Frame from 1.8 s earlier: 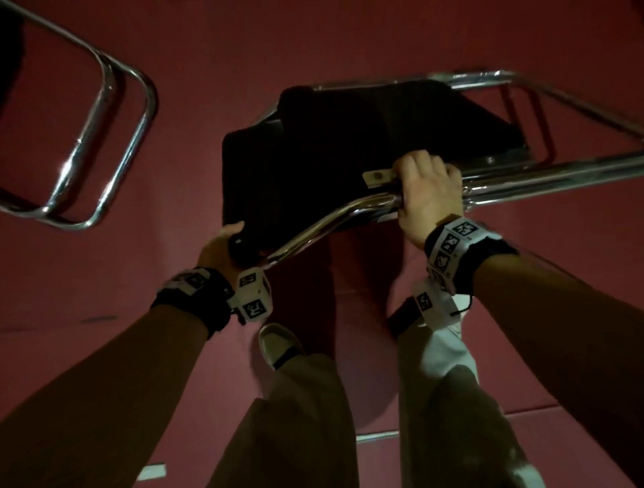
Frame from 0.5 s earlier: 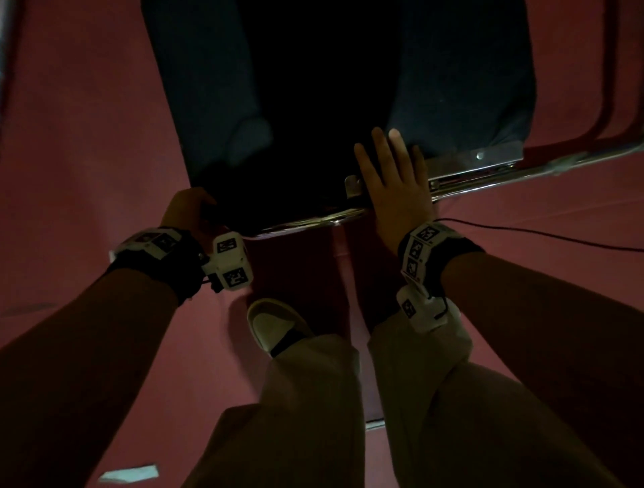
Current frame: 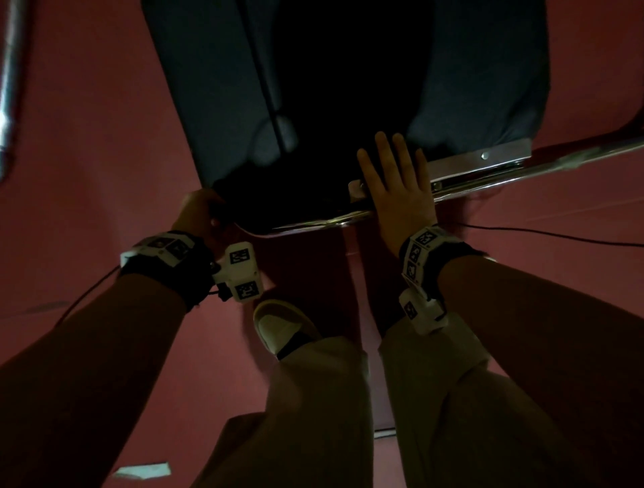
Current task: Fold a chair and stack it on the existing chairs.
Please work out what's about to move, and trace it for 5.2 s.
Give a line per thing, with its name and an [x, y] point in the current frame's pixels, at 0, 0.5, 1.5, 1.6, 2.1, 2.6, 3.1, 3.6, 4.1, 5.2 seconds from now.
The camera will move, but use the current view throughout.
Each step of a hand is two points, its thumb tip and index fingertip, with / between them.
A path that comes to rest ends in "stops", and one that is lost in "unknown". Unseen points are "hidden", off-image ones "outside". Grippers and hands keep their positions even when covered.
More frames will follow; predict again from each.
black folding chair with chrome frame: [413, 86] outside [436, 0] stops
left hand: [229, 207]/[222, 203] [240, 167]/[242, 152] unknown
right hand: [396, 202]/[364, 149] [390, 171]/[413, 70] unknown

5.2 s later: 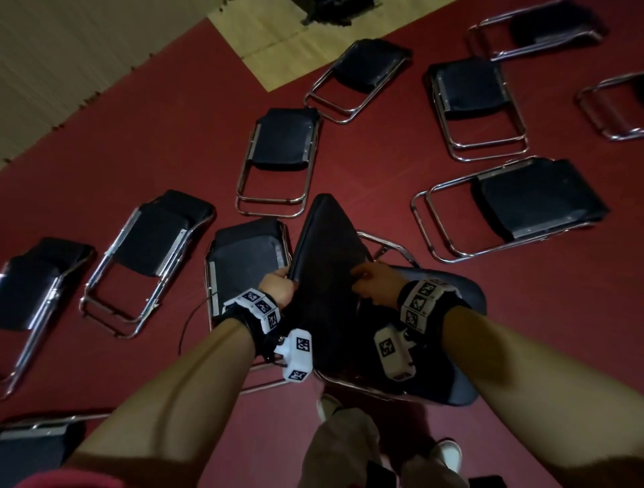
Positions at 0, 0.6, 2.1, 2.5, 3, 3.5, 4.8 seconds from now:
black folding chair with chrome frame: [367, 317] [395, 319] [389, 308] [387, 306] [394, 307] [409, 311] [410, 320]
left hand: [299, 284]/[300, 271] [408, 302]/[400, 286] [496, 406]/[494, 382] [495, 407]/[490, 384] [449, 373]/[451, 361] [361, 357]/[354, 337] [328, 364]/[331, 358]
right hand: [353, 289]/[352, 275] [452, 349]/[438, 328] [528, 400]/[538, 397] [529, 402]/[533, 408] [487, 409]/[482, 422] [457, 397]/[449, 412] [456, 382]/[442, 391]

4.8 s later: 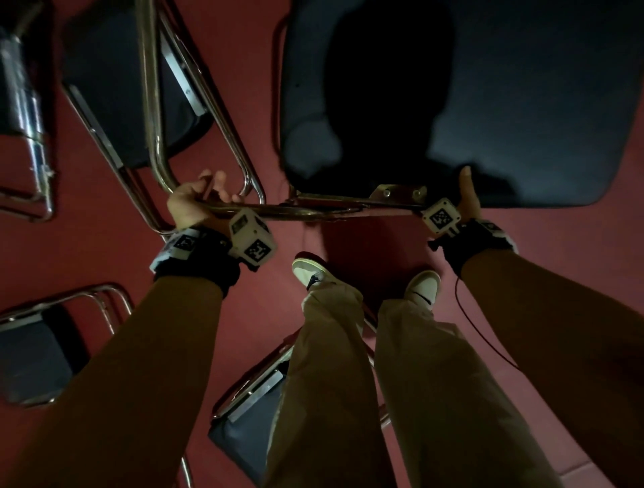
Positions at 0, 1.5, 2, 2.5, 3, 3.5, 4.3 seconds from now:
black folding chair with chrome frame: [387, 106] [585, 18] [635, 0] outside outside outside outside
left hand: [209, 185]/[213, 174] outside/[342, 35] outside/[371, 47] outside outside unknown
right hand: [445, 165]/[423, 188] [588, 115]/[575, 152] [593, 140]/[582, 148] [634, 127]/[636, 139] outside outside [377, 53]/outside

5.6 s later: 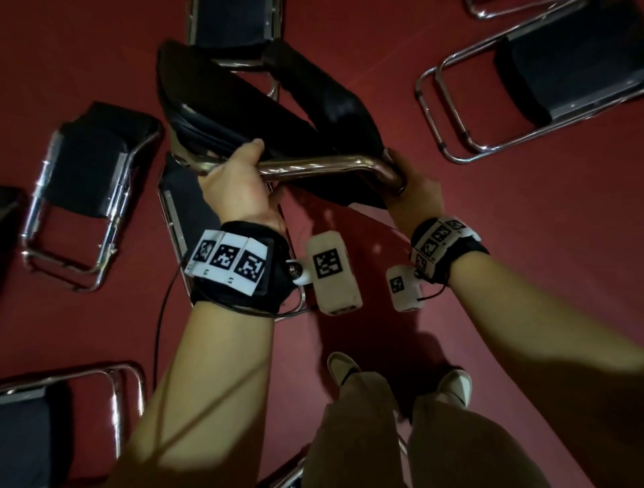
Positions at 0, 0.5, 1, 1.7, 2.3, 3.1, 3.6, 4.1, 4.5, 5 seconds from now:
black folding chair with chrome frame: [282, 136] [257, 168] [256, 187] [409, 224] [481, 204] [466, 240] [470, 256] [489, 283] [478, 297] [452, 306]
left hand: [270, 147]/[265, 147] [242, 181]/[240, 178] [257, 205]/[247, 213] [403, 211]/[409, 210] [499, 151]/[496, 154] [419, 189]/[430, 196] [403, 205]/[415, 227] [385, 267]/[377, 291] [376, 283]/[365, 302] [367, 297]/[362, 307]
right hand: [384, 182]/[388, 146] [368, 174]/[356, 146] [378, 184]/[355, 176] [494, 228]/[496, 213] [596, 179]/[597, 169] [525, 202]/[513, 192] [512, 232]/[510, 213] [483, 303]/[486, 281] [454, 332]/[463, 316] [420, 343]/[429, 340]

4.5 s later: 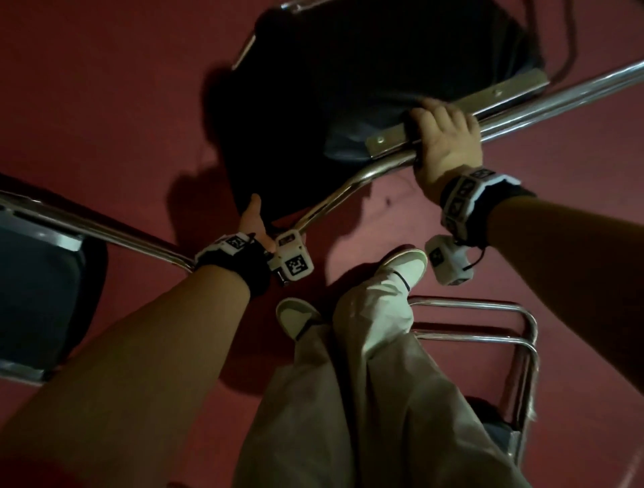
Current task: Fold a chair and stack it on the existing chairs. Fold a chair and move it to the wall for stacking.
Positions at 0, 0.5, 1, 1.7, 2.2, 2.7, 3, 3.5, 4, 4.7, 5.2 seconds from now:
black folding chair with chrome frame: [402, 86] [386, 125] [378, 142] [374, 124] [352, 105] stops
left hand: [267, 187]/[284, 221] [284, 210]/[292, 225] [295, 212]/[308, 224] [303, 214]/[292, 222] unknown
right hand: [417, 151]/[411, 114] [387, 202]/[393, 188] [383, 202]/[386, 199] [388, 216]/[388, 195] outside unknown

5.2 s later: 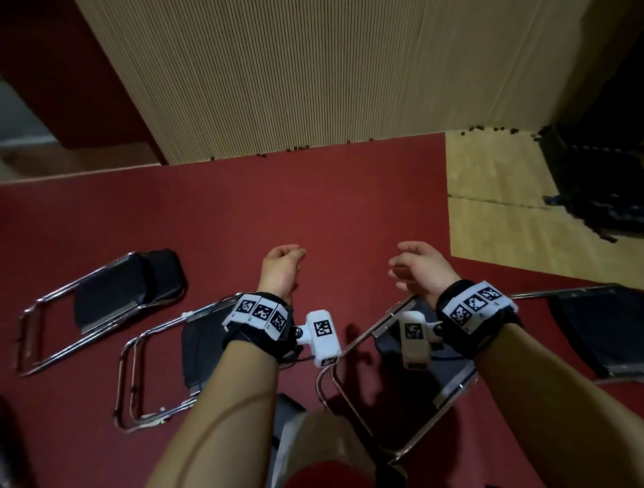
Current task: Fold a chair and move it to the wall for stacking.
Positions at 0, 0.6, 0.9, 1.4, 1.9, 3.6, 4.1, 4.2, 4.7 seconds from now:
black folding chair with taped chrome frame: [201, 354] [201, 354] [201, 354] [201, 354] [201, 354] [224, 347] [226, 345] stops
left hand: [303, 252]/[303, 249] [305, 145]/[306, 144] [269, 116]/[271, 115] [159, 147]/[163, 150] [185, 213]/[194, 204] [288, 329]/[289, 337] unknown
right hand: [394, 259]/[395, 246] [356, 145]/[357, 141] [310, 109]/[311, 106] [201, 122]/[201, 124] [188, 177]/[188, 177] unknown

